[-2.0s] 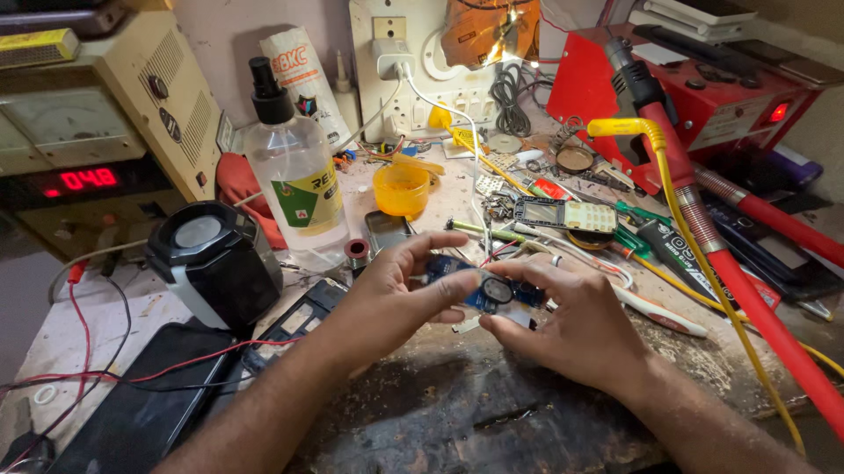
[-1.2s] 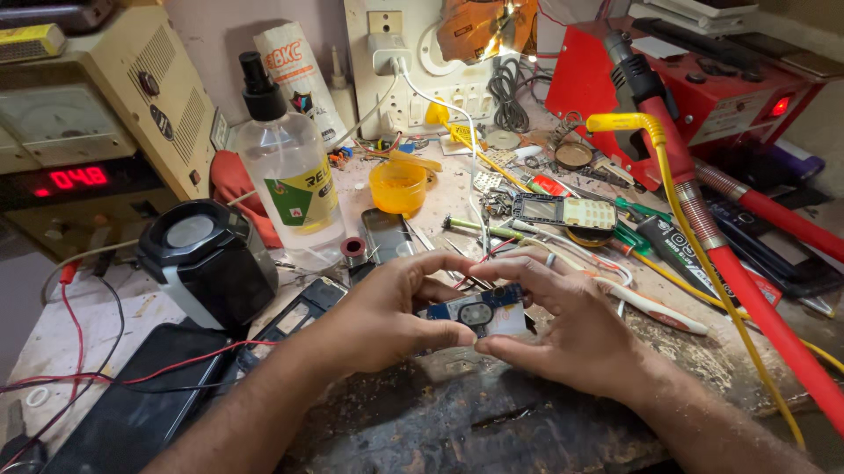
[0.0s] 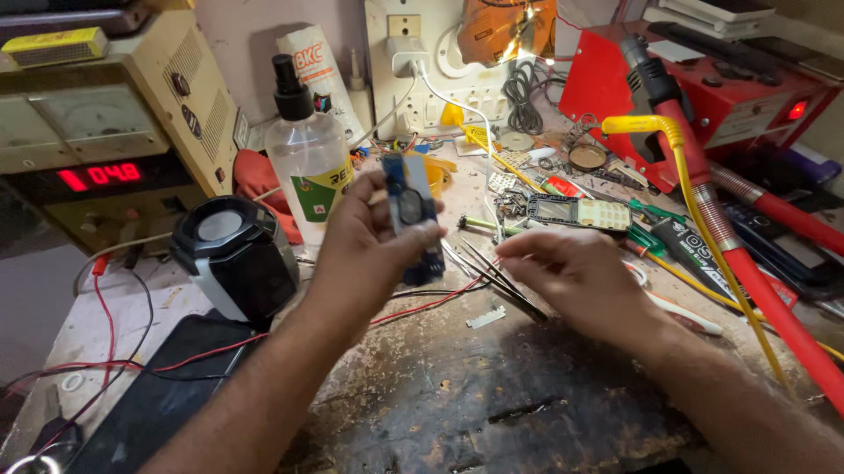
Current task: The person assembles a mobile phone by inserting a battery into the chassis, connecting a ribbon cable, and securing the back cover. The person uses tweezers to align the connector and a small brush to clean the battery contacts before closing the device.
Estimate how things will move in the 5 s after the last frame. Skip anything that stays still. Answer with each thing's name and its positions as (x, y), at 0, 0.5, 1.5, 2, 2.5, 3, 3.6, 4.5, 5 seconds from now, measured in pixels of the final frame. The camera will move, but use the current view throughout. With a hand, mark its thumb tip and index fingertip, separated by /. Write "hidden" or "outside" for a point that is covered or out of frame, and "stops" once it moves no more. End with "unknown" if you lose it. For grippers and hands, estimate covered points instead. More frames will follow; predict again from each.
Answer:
blue phone circuit board with screen: (413, 219) (393, 212) (432, 256) (441, 259) (443, 259) (445, 261) (444, 262) (430, 263) (432, 262)
small black plastic speaker holder: hidden hidden (498, 187) (470, 207) (458, 214) (458, 218) (457, 224) (446, 216) (447, 212)
left hand: (433, 228)/(409, 183) (407, 220)/(393, 167) (403, 210)/(449, 211) (425, 231)/(454, 219) (432, 229)/(461, 217) (440, 228)/(468, 228) (436, 228)/(456, 250) (420, 216)/(450, 242) (423, 223)/(447, 233)
right hand: (508, 265)/(503, 254) (410, 287)/(408, 242) (509, 188)/(496, 166) (489, 204)/(481, 187) (476, 218)/(476, 202) (473, 222)/(467, 203) (466, 235)/(459, 210) (435, 273)/(458, 248) (444, 262)/(457, 249)

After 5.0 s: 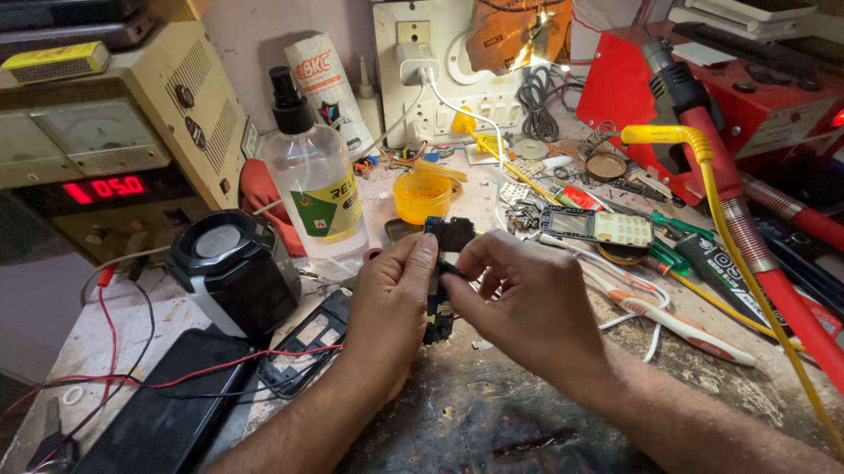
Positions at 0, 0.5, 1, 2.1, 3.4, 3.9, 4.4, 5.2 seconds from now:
blue phone circuit board with screen: (438, 282) (443, 284) (441, 281) (444, 292) (444, 295) (447, 296) (444, 291) (462, 297)
small black plastic speaker holder: (454, 233) (456, 233) (455, 227) (458, 240) (463, 243) (463, 244) (468, 238) (470, 241)
left hand: (429, 240)/(455, 251) (427, 240)/(457, 249) (426, 238)/(454, 249) (429, 238)/(464, 251) (441, 253)/(468, 256) (446, 252)/(469, 260) (447, 248)/(467, 258) (462, 263)/(466, 274)
right hand: (450, 282)/(465, 269) (475, 246)/(473, 228) (468, 265)/(465, 236) (473, 258)/(466, 224) (482, 265)/(468, 237) (479, 254)/(469, 232) (477, 261)/(469, 220) (482, 254)/(472, 226)

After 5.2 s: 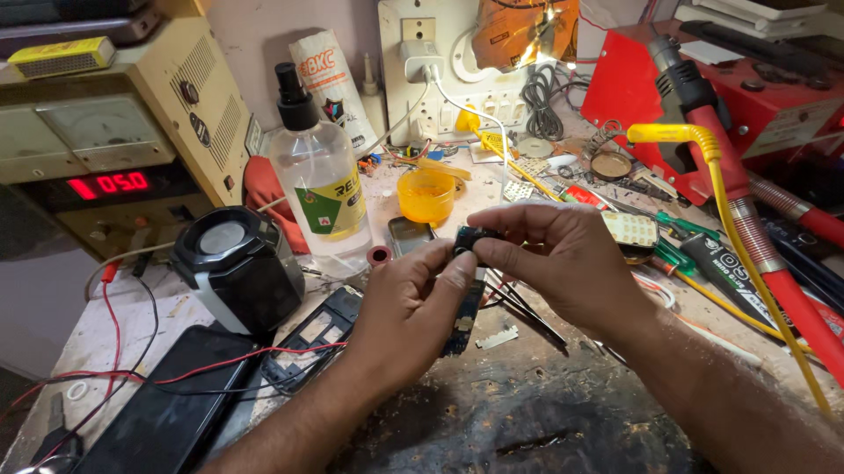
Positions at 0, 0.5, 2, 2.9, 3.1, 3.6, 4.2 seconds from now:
blue phone circuit board with screen: (467, 295) (471, 278) (469, 279) (467, 274) (467, 274) (468, 277) (465, 248)
left hand: (467, 261)/(471, 272) (469, 260)/(464, 279) (469, 264)/(478, 244) (462, 265)/(467, 236) (460, 266)/(467, 237) (461, 266)/(467, 246) (465, 265)/(454, 244)
right hand: (487, 251)/(477, 223) (487, 254)/(474, 236) (489, 244)/(478, 227) (486, 240)/(477, 216) (485, 241)/(476, 216) (483, 245)/(476, 215) (484, 245)/(489, 211)

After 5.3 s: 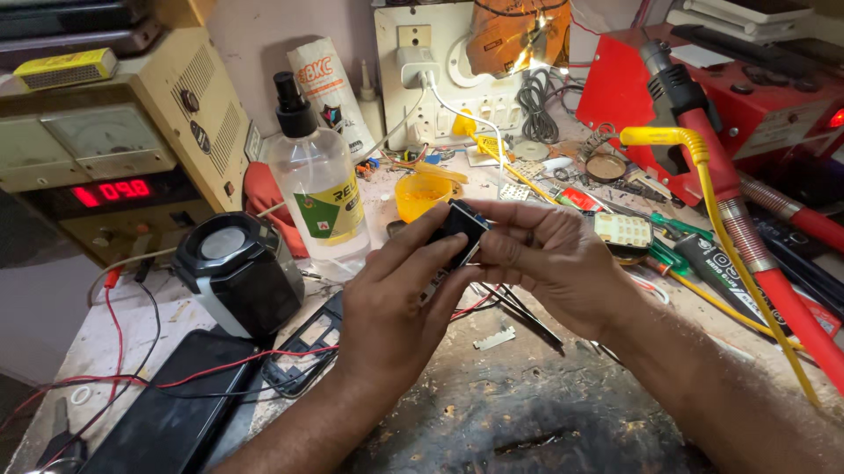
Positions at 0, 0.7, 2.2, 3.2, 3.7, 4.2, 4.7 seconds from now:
blue phone circuit board with screen: (455, 245) (459, 255) (502, 267) (497, 261) (499, 229) (539, 206) (445, 210)
black phone housing frame: (305, 345) (305, 345) (305, 345) (395, 259) (421, 264) (425, 283) (362, 229)
left hand: (472, 274)/(457, 236) (457, 266)/(453, 238) (394, 244)/(379, 252) (413, 258)/(390, 190) (393, 206)/(430, 205) (413, 210)/(446, 222) (357, 186)/(390, 188)
right hand: (493, 238)/(466, 210) (484, 248)/(470, 227) (506, 223)/(514, 180) (510, 221)/(489, 202) (541, 181)/(521, 171) (575, 162)/(554, 153) (508, 238)/(514, 218)

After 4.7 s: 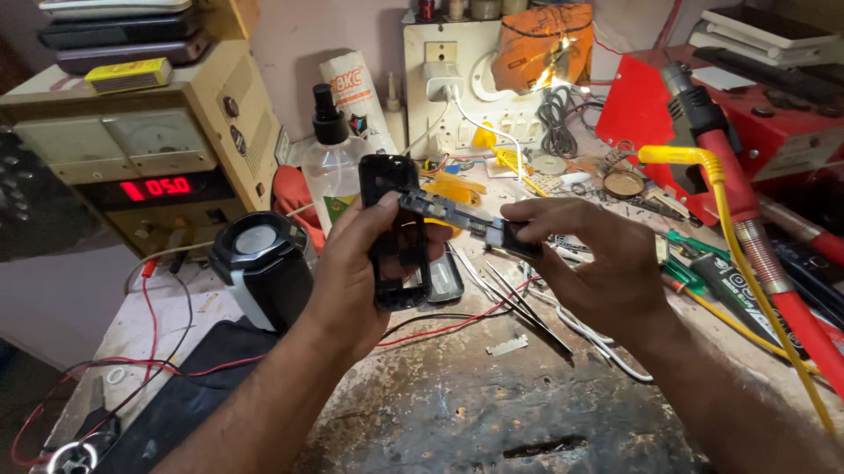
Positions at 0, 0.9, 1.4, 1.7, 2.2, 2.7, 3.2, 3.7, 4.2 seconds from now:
blue phone circuit board with screen: (468, 221) (499, 258) (475, 292) (470, 297) (495, 250) (505, 231) (504, 233) (501, 232) (488, 235)
black phone housing frame: (396, 232) (455, 271) (456, 278) (456, 279) (482, 235) (486, 218) (484, 219) (489, 219) (480, 227)
left hand: (388, 194)/(418, 197) (452, 243)/(466, 238) (431, 218)/(457, 254) (414, 217)/(458, 267) (452, 243)/(471, 218) (440, 229)/(469, 185) (442, 224)/(470, 184) (440, 228)/(467, 185) (454, 243)/(468, 220)
right hand: (527, 250)/(533, 231) (557, 237)/(543, 214) (526, 268)/(507, 248) (518, 275)/(502, 255) (544, 231)/(529, 218) (560, 219)/(542, 206) (557, 220)/(544, 205) (551, 221)/(540, 206) (535, 233)/(536, 206)

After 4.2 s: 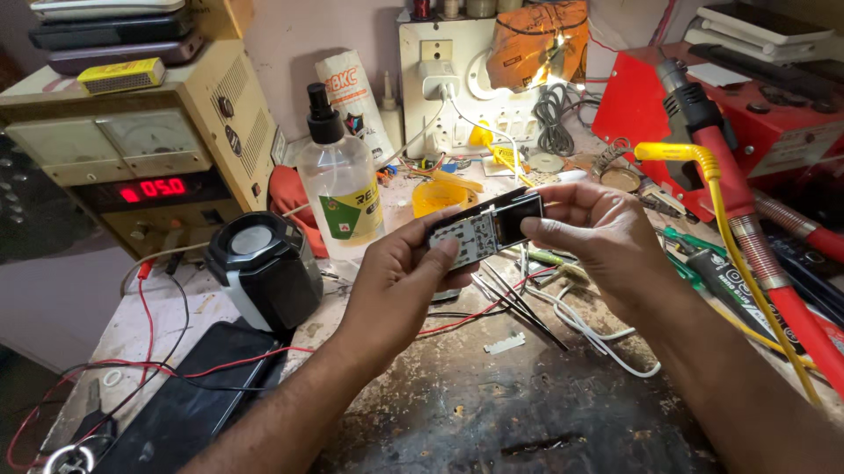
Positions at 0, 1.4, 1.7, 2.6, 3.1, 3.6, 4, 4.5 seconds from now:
blue phone circuit board with screen: (485, 232) (485, 242) (485, 268) (476, 267) (466, 262) (482, 262) stops
black phone housing frame: (477, 224) (483, 236) (484, 265) (475, 264) (464, 257) (481, 255) stops
left hand: (452, 241)/(465, 217) (460, 259)/(462, 243) (483, 283)/(491, 257) (477, 282)/(482, 248) (471, 276)/(471, 247) (484, 288)/(484, 257) (485, 285)/(487, 262) (478, 292)/(483, 268)
right hand: (532, 229)/(533, 202) (522, 227)/(534, 196) (515, 243)/(514, 203) (518, 228)/(506, 197) (511, 241)/(496, 210) (503, 241)/(493, 211) stops

